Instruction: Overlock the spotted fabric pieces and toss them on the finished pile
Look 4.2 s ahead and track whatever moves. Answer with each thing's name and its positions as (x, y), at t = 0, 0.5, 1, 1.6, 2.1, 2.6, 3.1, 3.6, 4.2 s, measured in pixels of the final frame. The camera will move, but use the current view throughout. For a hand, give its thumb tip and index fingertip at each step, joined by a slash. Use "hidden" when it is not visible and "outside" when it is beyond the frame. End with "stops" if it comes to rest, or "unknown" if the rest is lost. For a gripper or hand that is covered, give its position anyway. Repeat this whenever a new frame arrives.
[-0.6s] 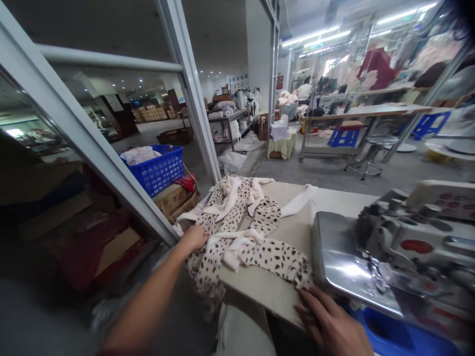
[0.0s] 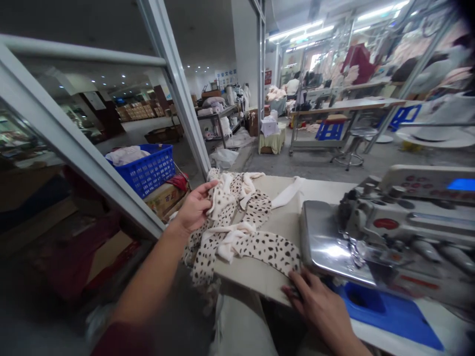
cream spotted fabric piece: (237, 244) (239, 242) (244, 244) (247, 238) (255, 238) (272, 236) (277, 228) stops
black thread snips: hidden hidden (256, 288) (278, 251) (320, 268) (371, 284) (391, 303) (397, 305) (383, 282)
left hand: (216, 205)/(217, 186) (211, 240)/(215, 223) (247, 240)/(246, 238) (255, 240)/(250, 239) (301, 258)/(298, 252) (336, 264)/(325, 262) (349, 266)/(353, 273) (358, 283)/(375, 278) (359, 284)/(371, 279)
right hand: (290, 287)/(290, 274) (296, 285)/(296, 282) (264, 288)/(256, 282) (264, 246)/(266, 255) (303, 258)/(295, 265) (344, 273)/(333, 268) (362, 281)/(357, 292) (377, 285)/(366, 299) (395, 284)/(404, 304)

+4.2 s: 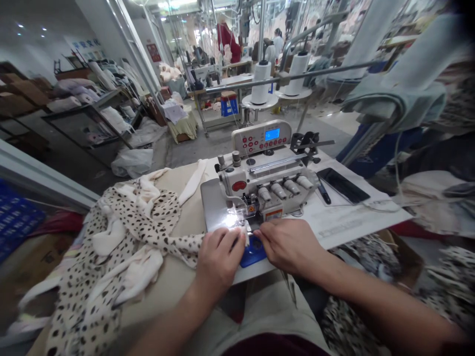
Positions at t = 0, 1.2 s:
right hand: (259, 231)/(267, 241) (255, 224)/(262, 232)

